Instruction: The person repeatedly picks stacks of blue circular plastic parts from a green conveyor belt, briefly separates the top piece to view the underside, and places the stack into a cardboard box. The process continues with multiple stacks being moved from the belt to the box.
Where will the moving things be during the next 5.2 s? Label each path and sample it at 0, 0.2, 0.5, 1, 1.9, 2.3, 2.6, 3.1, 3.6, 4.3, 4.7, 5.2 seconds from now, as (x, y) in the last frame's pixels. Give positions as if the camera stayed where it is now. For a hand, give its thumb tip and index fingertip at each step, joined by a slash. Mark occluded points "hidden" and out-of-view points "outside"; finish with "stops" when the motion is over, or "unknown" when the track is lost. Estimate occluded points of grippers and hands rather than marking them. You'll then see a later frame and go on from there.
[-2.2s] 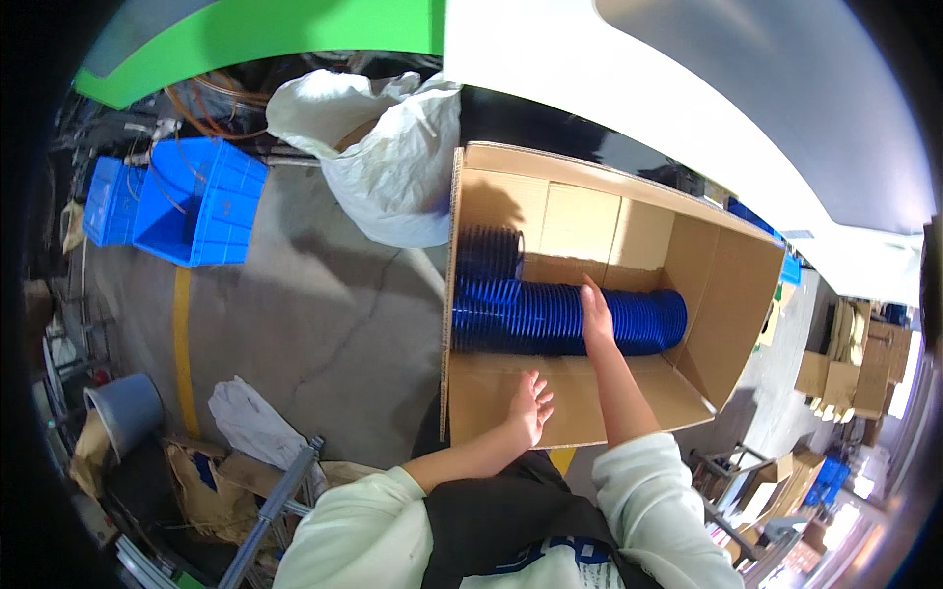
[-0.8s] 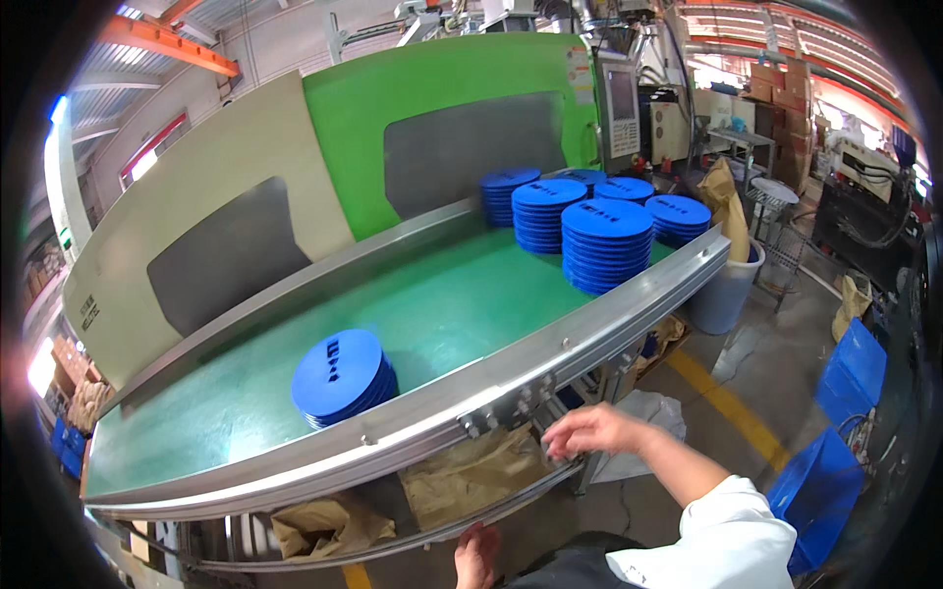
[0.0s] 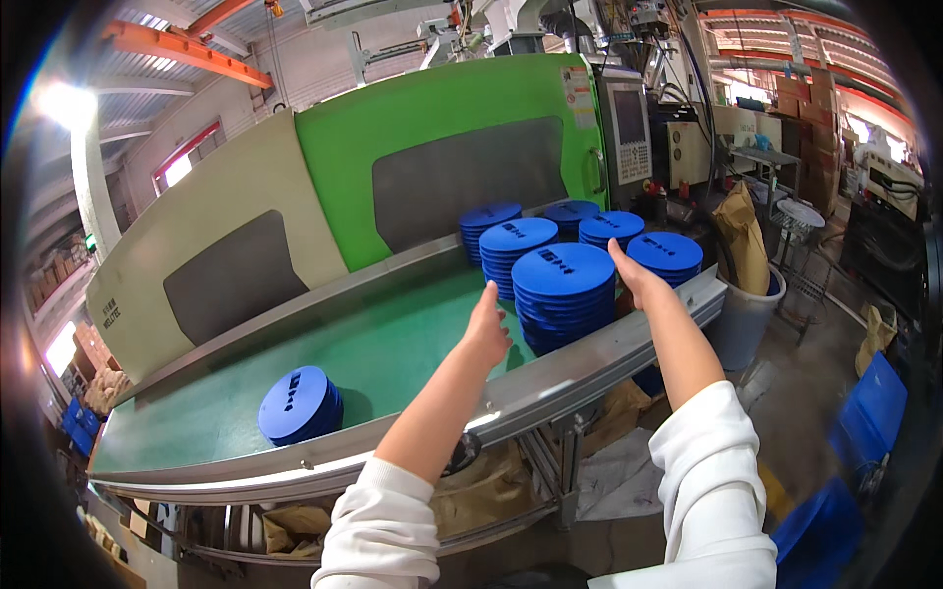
stack of blue plastic discs: (564, 296) (564, 294) (495, 267) (273, 551) outside outside outside hidden hidden hidden hidden hidden
left hand: (492, 281)/(491, 296) (504, 271)/(523, 286) (414, 280)/(435, 258) outside/(244, 562) outside outside outside unknown
right hand: (606, 239)/(606, 259) (600, 242)/(600, 267) (589, 252)/(561, 231) (316, 499)/(300, 491) outside outside outside unknown

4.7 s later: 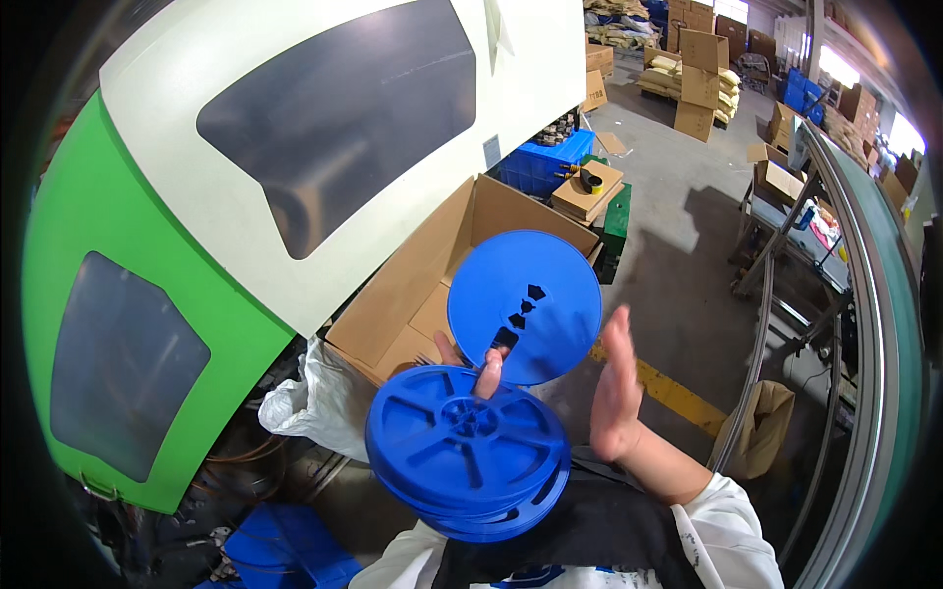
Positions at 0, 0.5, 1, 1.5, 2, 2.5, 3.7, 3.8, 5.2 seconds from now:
stack of blue plastic discs: (494, 386) (484, 382) (466, 372) (463, 365) (470, 370) (466, 365) (498, 375) (493, 372) (456, 344)
left hand: (494, 358)/(437, 334) (478, 357)/(440, 327) (461, 361)/(462, 340) (462, 367)/(466, 353) (452, 358)/(459, 351) (464, 361)/(475, 346) (480, 389)/(477, 370) (473, 388)/(472, 372) (476, 389)/(496, 361)
right hand: (598, 432)/(614, 355) (574, 408)/(607, 323) (548, 415)/(576, 338) (546, 423)/(576, 352) (552, 402)/(597, 334) (537, 474)/(520, 446) (561, 336)/(546, 342) (556, 334)/(540, 339) (420, 350)/(440, 342)

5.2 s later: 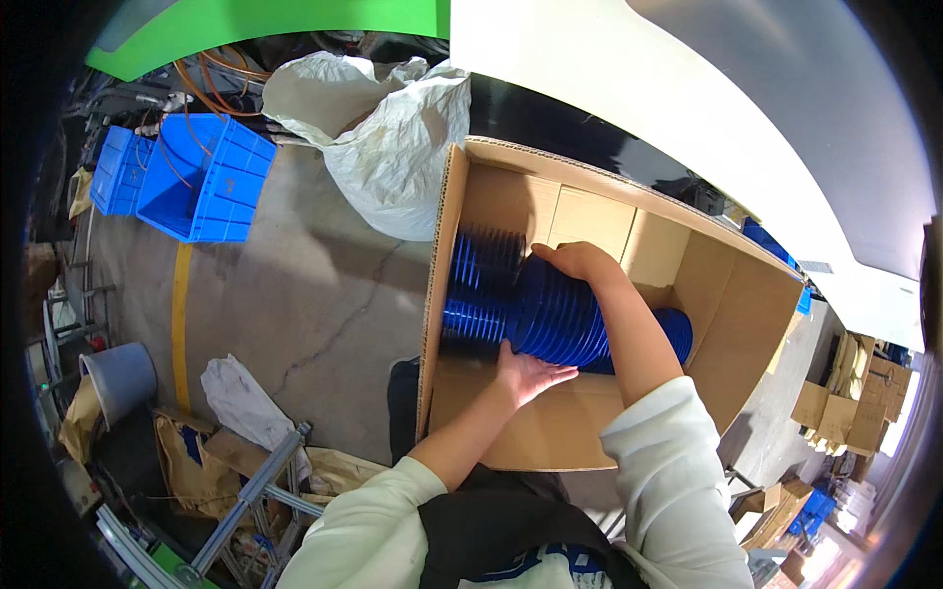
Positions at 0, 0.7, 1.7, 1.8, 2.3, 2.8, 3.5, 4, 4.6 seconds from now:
stack of blue plastic discs: (558, 311) (547, 282) stops
stack of blue plastic discs: hidden hidden hidden hidden hidden hidden hidden outside (496, 572)
left hand: (504, 334)/(550, 341) (512, 397)/(523, 397) (377, 582)/(373, 575) (348, 571)/(344, 563) (296, 562)/(294, 553) (318, 553)/(317, 543) outside outside (496, 522)/(517, 514)
right hand: (531, 246)/(553, 254) (645, 358)/(646, 345) outside outside outside outside unknown

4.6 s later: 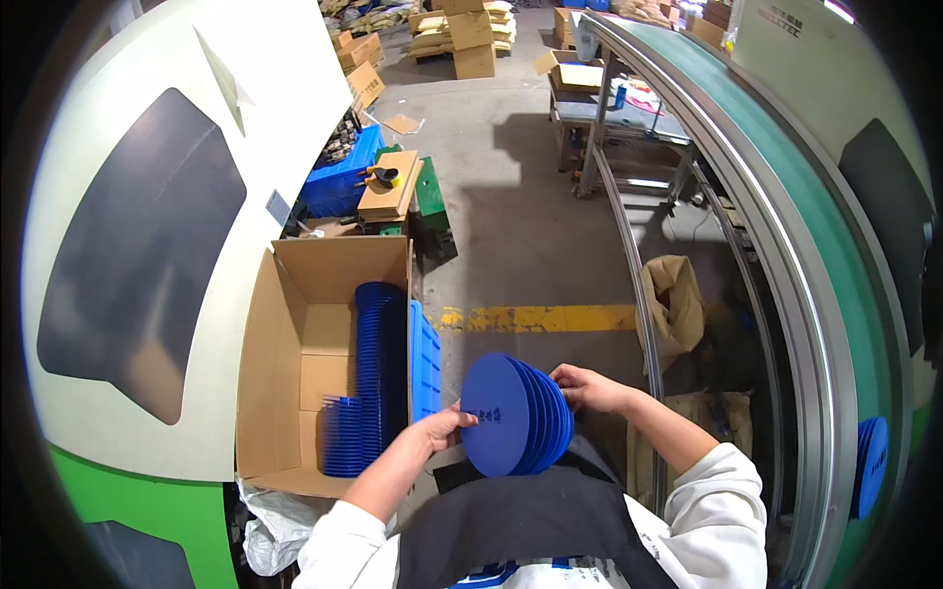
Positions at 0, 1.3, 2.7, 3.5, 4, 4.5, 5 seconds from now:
stack of blue plastic discs: (514, 415) (380, 264) (334, 369) (321, 366) (322, 369) (313, 376) (317, 389)
left hand: (477, 424)/(487, 399) (395, 290)/(361, 296) (315, 351)/(279, 375) (313, 367)/(274, 364) (304, 368)/(264, 361) (303, 381)/(268, 368) (306, 387)/(275, 367)
right hand: (553, 390)/(546, 385) (417, 254)/(412, 206) (336, 292)/(321, 235) (336, 306)/(317, 254) (345, 302)/(328, 248) (337, 301)/(324, 255) (336, 312)/(323, 259)

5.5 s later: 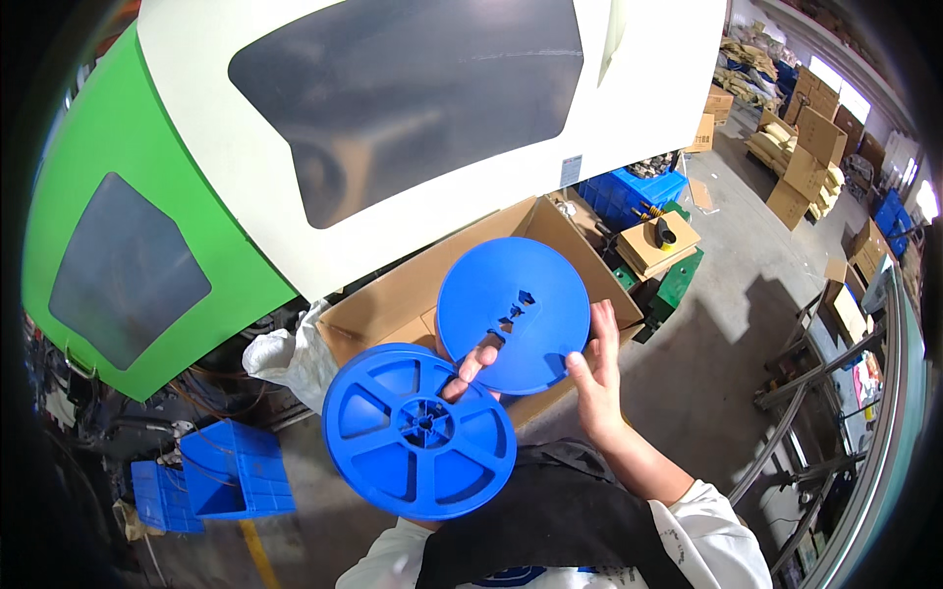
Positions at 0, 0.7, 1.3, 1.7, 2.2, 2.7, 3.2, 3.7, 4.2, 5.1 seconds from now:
stack of blue plastic discs: (467, 375) (484, 379) (547, 417) (531, 423) (512, 340) (499, 346) (476, 337) stops
left hand: (462, 371)/(466, 327) (449, 357)/(465, 328) (517, 418)/(500, 376) (476, 427)/(480, 398) (464, 364)/(490, 349) (484, 378)/(508, 358) (493, 405)/(521, 396) (505, 402)/(527, 404) (595, 539)/(612, 540) outside
right hand: (566, 359)/(594, 306) (628, 335)/(602, 295) (611, 367)/(583, 361) (598, 419)/(580, 380) (534, 320)/(535, 289) (465, 321)/(484, 316) (471, 330)/(476, 325) (581, 361)/(581, 360) (578, 572)/(599, 559) unknown

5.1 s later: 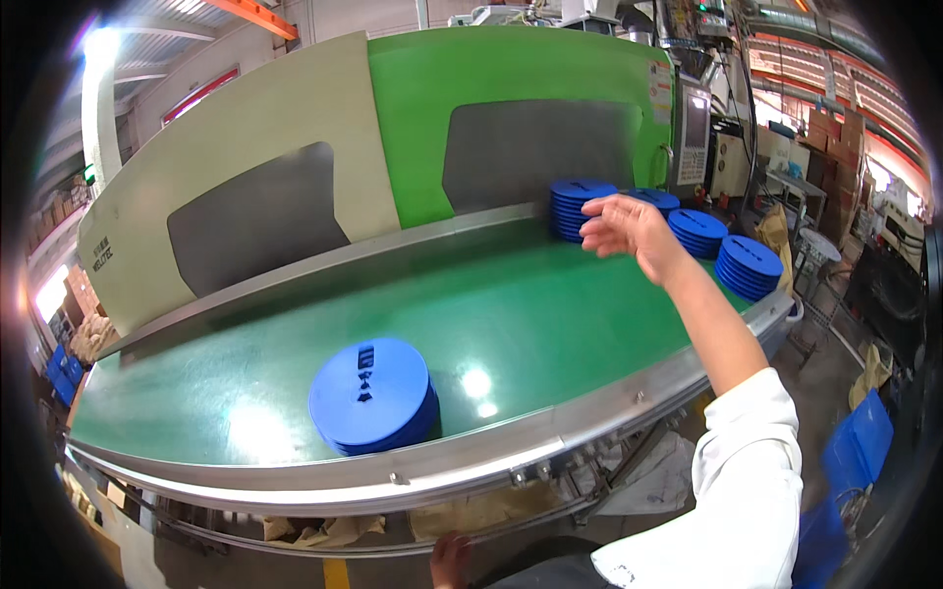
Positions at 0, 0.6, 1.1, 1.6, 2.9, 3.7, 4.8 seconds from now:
stack of blue plastic discs: (581, 208) (581, 208) (582, 204) (471, 174) outside hidden hidden
left hand: (465, 543)/(459, 532) (455, 560)/(450, 549) (462, 569)/(460, 559) (441, 573)/(437, 566) outside unknown
right hand: (608, 209)/(592, 212) (607, 233)/(609, 237) (597, 231)/(596, 229) (507, 191)/(497, 194) outside unknown

